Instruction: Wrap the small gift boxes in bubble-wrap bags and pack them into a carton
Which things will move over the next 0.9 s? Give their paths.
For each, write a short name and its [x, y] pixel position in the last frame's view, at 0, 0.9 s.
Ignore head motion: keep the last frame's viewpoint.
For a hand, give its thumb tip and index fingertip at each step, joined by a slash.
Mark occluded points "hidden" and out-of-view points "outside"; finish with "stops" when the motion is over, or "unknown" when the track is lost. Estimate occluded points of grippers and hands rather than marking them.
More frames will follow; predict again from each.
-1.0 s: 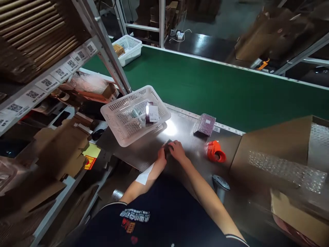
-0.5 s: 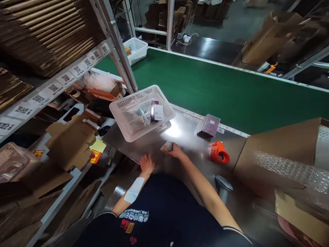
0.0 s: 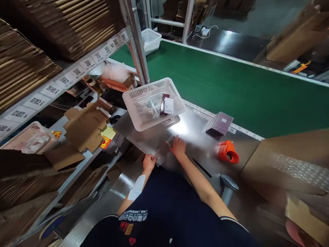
small gift box in bubble wrap: [172, 142] [171, 149]
left hand: [158, 158]/[154, 160] [169, 144]/[166, 145]
right hand: [171, 148]/[177, 136] [175, 145]/[177, 146]

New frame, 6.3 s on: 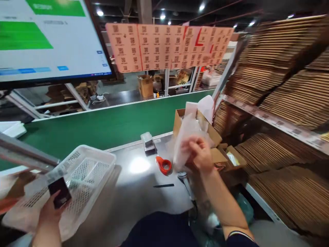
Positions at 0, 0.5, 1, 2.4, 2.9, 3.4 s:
dark maroon gift box: hidden [105, 190] [130, 178] [146, 165] [140, 185] [140, 185]
translucent bubble-wrap bag: [186, 141] [135, 187] [138, 195] hidden [206, 121] hidden
right hand: [184, 144]/[183, 143] [137, 221]/[132, 216] [141, 210]/[139, 210] [151, 175]/[152, 165] unknown

